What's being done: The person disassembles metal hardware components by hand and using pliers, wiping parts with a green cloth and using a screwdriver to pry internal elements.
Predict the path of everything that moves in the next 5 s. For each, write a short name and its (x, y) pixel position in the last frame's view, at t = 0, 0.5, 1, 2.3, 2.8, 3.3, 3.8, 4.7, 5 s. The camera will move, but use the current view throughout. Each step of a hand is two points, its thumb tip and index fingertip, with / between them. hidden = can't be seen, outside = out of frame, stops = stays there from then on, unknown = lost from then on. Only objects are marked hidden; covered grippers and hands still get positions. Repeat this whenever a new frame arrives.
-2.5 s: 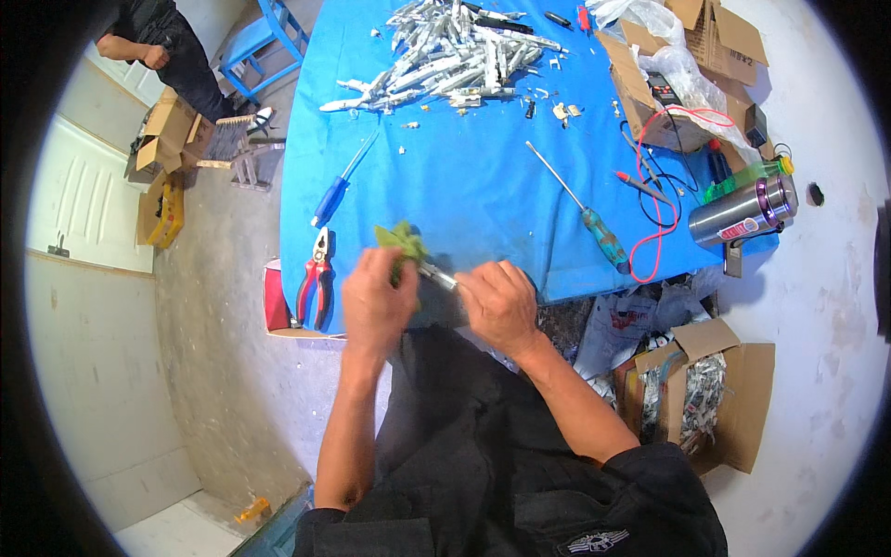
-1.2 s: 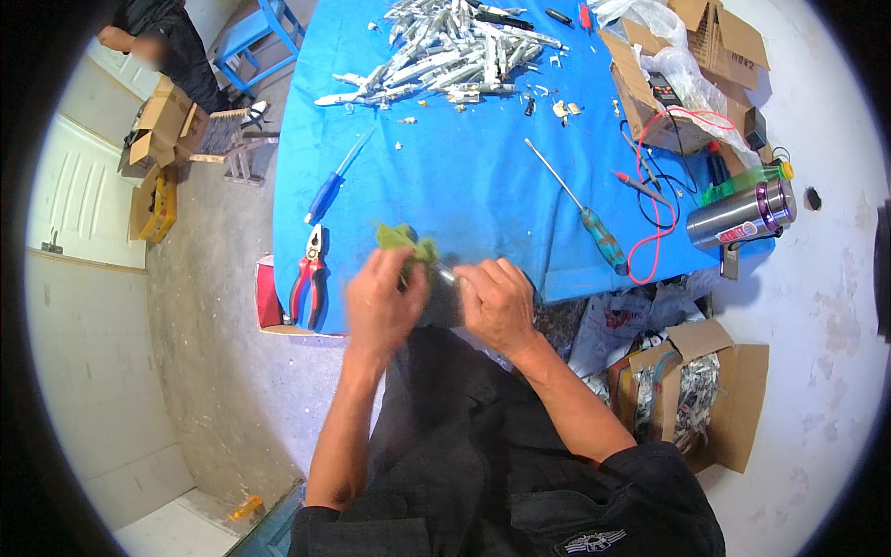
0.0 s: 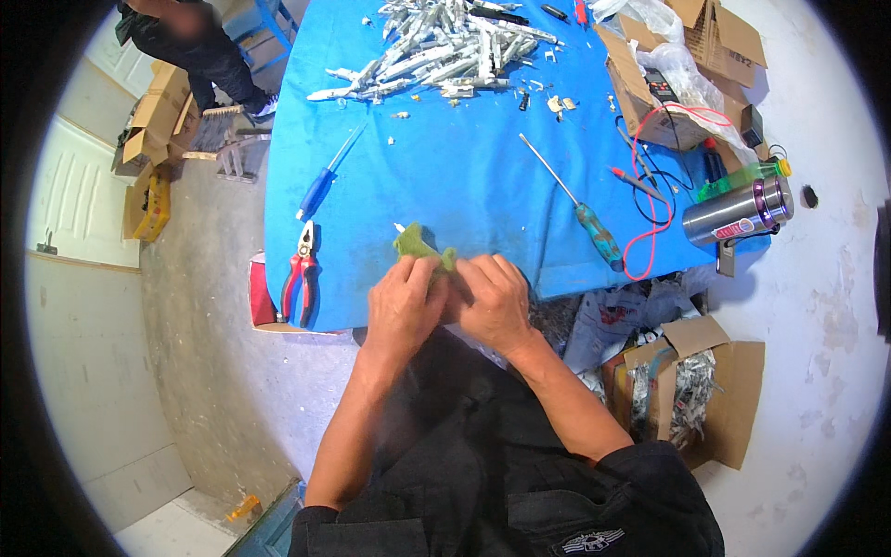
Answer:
green cloth: (422, 246) (426, 251) (413, 242) (405, 235) (419, 247) (354, 200) (359, 207) stops
slim white and silver hardware component: (443, 269) (444, 271) (447, 271) (445, 268) (454, 277) (438, 263) (438, 261) (435, 267) (409, 255)
left hand: (440, 279)/(433, 265) (444, 283)/(438, 267) (424, 266)/(418, 252) (412, 254)/(404, 247) (437, 275)/(430, 260) (336, 209)/(315, 185) (319, 287)/(290, 271) (318, 191)/(303, 174) (511, 237)/(516, 208)
right hand: (455, 286)/(456, 263) (455, 285)/(456, 267) (452, 282)/(456, 265) (453, 283)/(456, 264) (456, 284)/(459, 265) (458, 280)/(457, 265) (459, 280)/(457, 263) (441, 285)/(449, 259) (434, 289)/(440, 262)

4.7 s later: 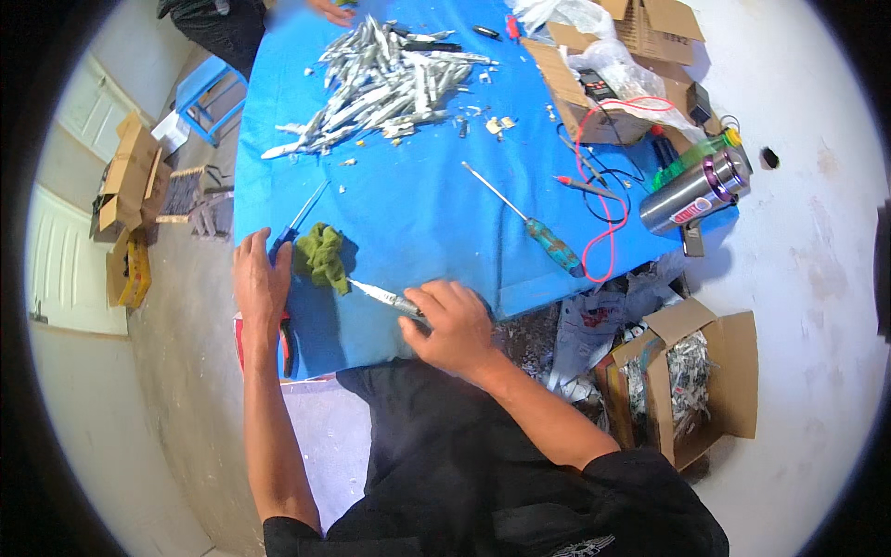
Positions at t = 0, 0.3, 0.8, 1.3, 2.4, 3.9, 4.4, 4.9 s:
slim white and silver hardware component: (400, 304) (374, 296) (389, 306) (394, 299) stops
teal-handled long screwdriver: (529, 223) (529, 223) (505, 223) (265, 293) (303, 333) (301, 329) (296, 344) (303, 349)
left hand: (282, 246)/(267, 231) (467, 263)/(467, 235) (522, 244)/(531, 226) (255, 292)/(229, 268) (304, 316)/(288, 316) (320, 310)/(303, 310) (294, 310)/(291, 318) (309, 319)/(301, 325)

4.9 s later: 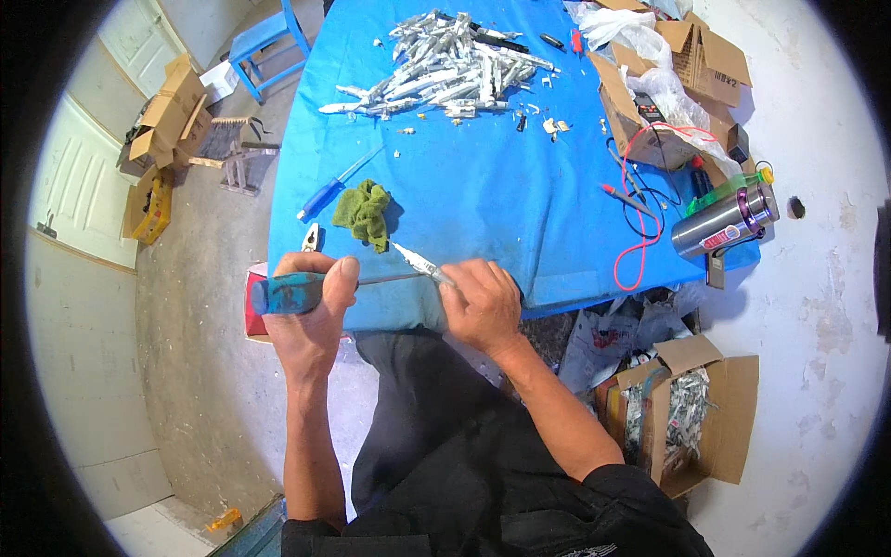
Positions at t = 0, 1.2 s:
teal-handled long screwdriver: (338, 287) (371, 284)
left hand: (348, 261)/(336, 268) (394, 265)/(369, 275)

